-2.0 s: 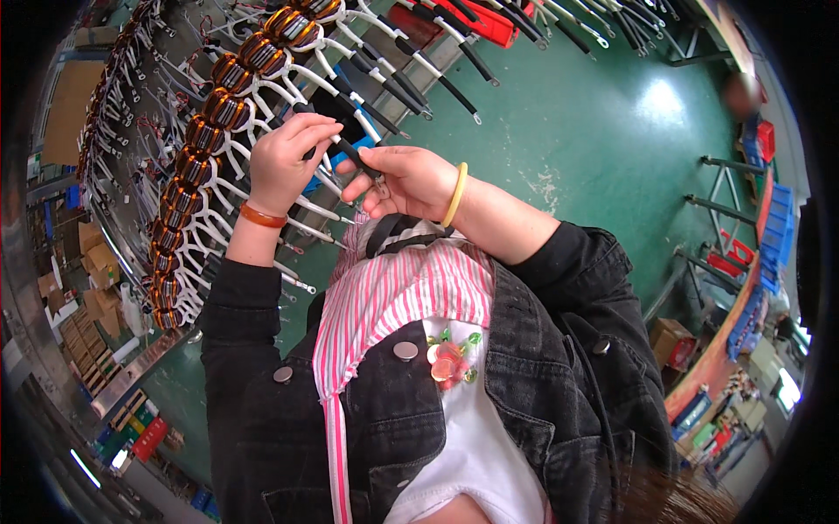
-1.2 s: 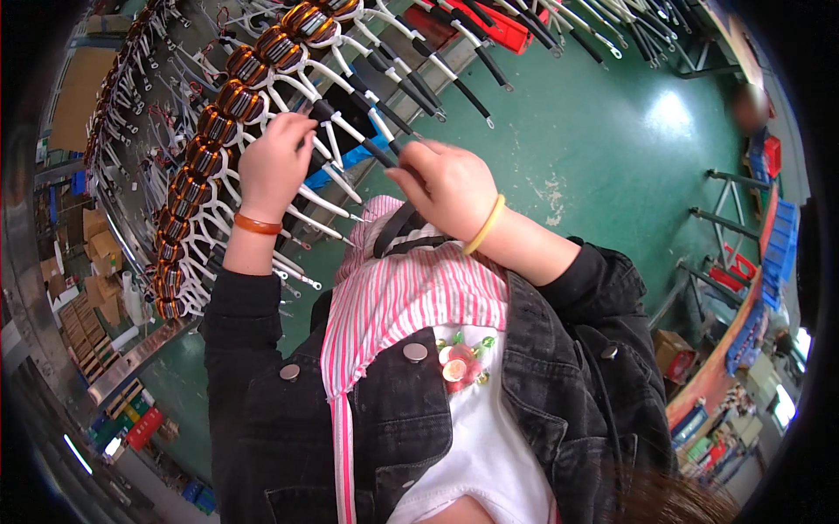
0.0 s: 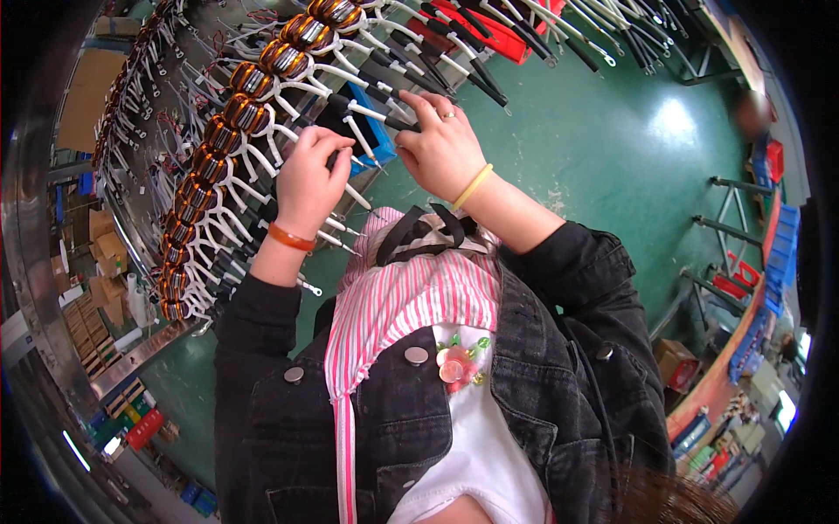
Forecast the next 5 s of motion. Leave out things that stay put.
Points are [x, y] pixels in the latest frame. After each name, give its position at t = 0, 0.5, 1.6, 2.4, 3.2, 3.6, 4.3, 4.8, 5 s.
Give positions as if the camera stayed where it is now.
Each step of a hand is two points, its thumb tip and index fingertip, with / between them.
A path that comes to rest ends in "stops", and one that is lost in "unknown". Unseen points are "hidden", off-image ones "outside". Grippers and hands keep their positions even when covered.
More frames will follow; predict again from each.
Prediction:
black sleeve tube: hidden [398, 198] [411, 189] [405, 189] [406, 186] [410, 185] [390, 181] [380, 172] [382, 169]
left hand: [345, 149]/[349, 141] [384, 195]/[405, 189] [363, 159]/[360, 154] [361, 142]/[369, 133] [372, 163]/[374, 150] [377, 162]/[377, 150] [365, 161]/[371, 141] [353, 147]/[360, 137] [353, 137]/[358, 131]
right hand: [408, 150]/[407, 139] [384, 208]/[380, 197] [407, 178]/[404, 185] [394, 183]/[397, 189] [397, 182]/[401, 192] [399, 180]/[403, 190] [380, 167]/[375, 183] [374, 150]/[365, 167] [366, 161]/[369, 172]

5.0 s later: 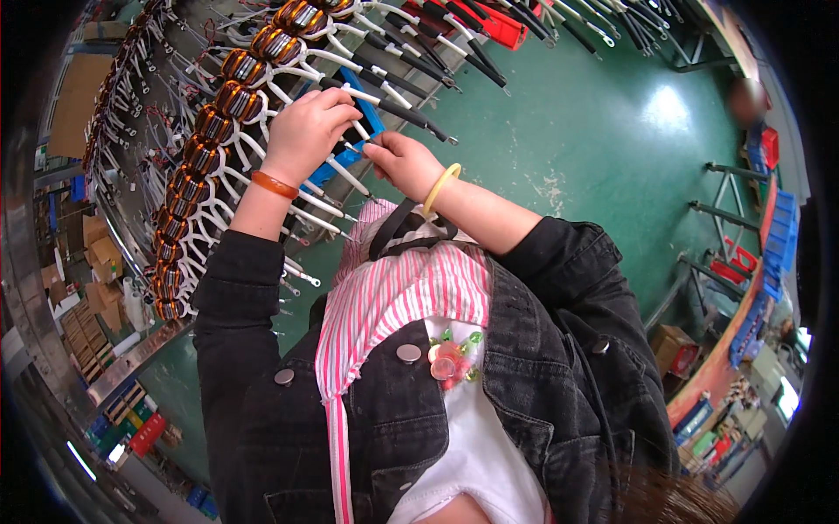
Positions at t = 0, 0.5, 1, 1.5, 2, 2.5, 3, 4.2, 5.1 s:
black sleeve tube: [379, 152] [373, 143] [374, 141] [368, 131] [373, 139] [368, 132] stops
black sleeve tube: hidden hidden hidden hidden hidden hidden hidden [392, 178] [416, 184]
left hand: [349, 120]/[354, 113] [351, 120]/[355, 116] [352, 122]/[355, 117] [353, 119]/[357, 115] [349, 118]/[356, 110] [347, 114]/[356, 102] [343, 113]/[357, 102] [383, 169]/[394, 143] [398, 181]/[404, 173]
right hand: [363, 145]/[365, 157] [360, 137]/[362, 153] [359, 142]/[367, 151] [352, 135]/[364, 141] [390, 138]/[371, 151] [381, 128]/[359, 135] [374, 128]/[352, 131] [397, 192]/[390, 195] [412, 194]/[404, 190]

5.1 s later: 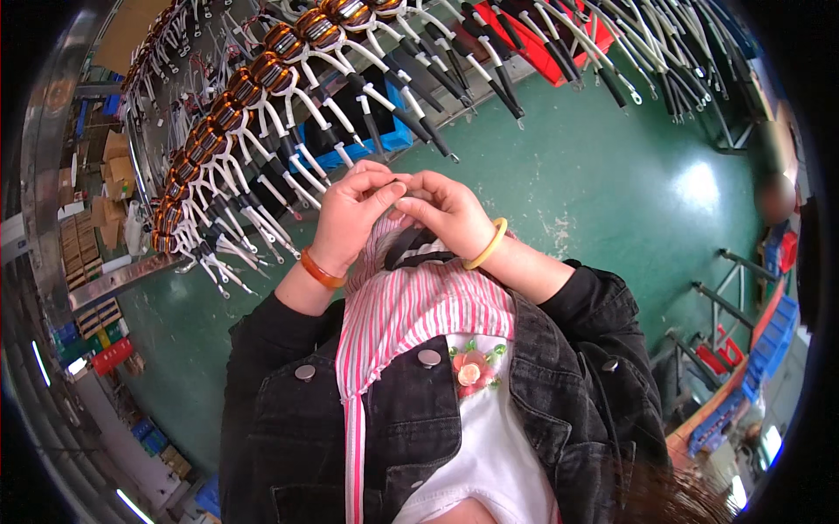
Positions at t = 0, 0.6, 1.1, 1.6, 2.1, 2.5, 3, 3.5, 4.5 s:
black sleeve tube: [408, 191] [393, 187] [394, 176] [387, 173] [376, 163] [370, 160] [369, 155] [358, 164] [356, 153]
left hand: [391, 184]/[400, 178] [356, 139]/[361, 130] [353, 142]/[355, 135] [349, 144]/[354, 134] [350, 143]/[351, 137] [349, 143]/[351, 137] [350, 146]/[352, 138] [341, 140]/[347, 132] [334, 118]/[345, 112]
right hand: [400, 199]/[396, 194] [391, 192]/[390, 193] [390, 180]/[388, 179] [385, 173]/[383, 180] [374, 165]/[371, 172] [368, 153]/[356, 170] [368, 152]/[367, 177] [363, 154]/[355, 177] [351, 136]/[345, 157]

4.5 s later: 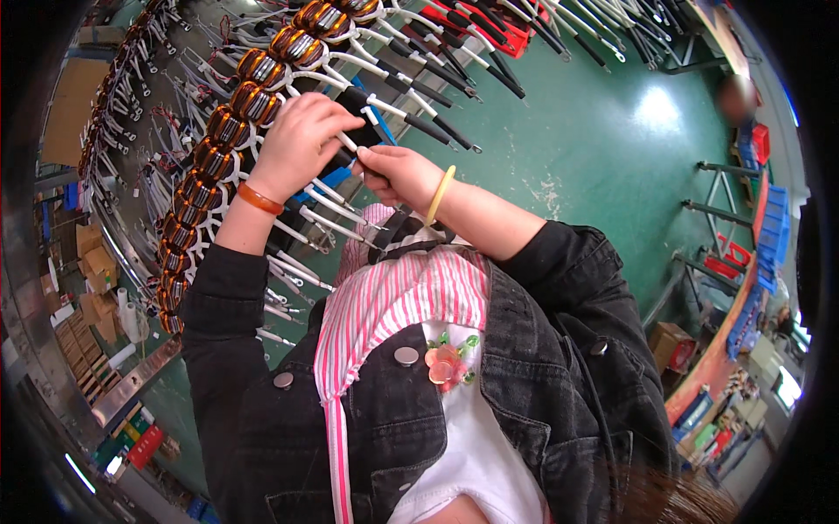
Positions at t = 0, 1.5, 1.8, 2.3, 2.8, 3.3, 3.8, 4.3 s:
black sleeve tube: [372, 168] [358, 148] stops
left hand: [339, 137]/[350, 128] [325, 121]/[335, 111] [329, 121]/[337, 112] [330, 121]/[338, 111] [329, 122]/[333, 112] [325, 127]/[338, 110] [312, 159]/[313, 162] [357, 213]/[349, 209]
right hand: [361, 152]/[359, 175] [349, 133]/[331, 148] [357, 134]/[340, 151] [362, 130]/[344, 151] [366, 138]/[356, 161] [377, 149]/[370, 174] [462, 190]/[454, 201] [489, 191]/[482, 197]

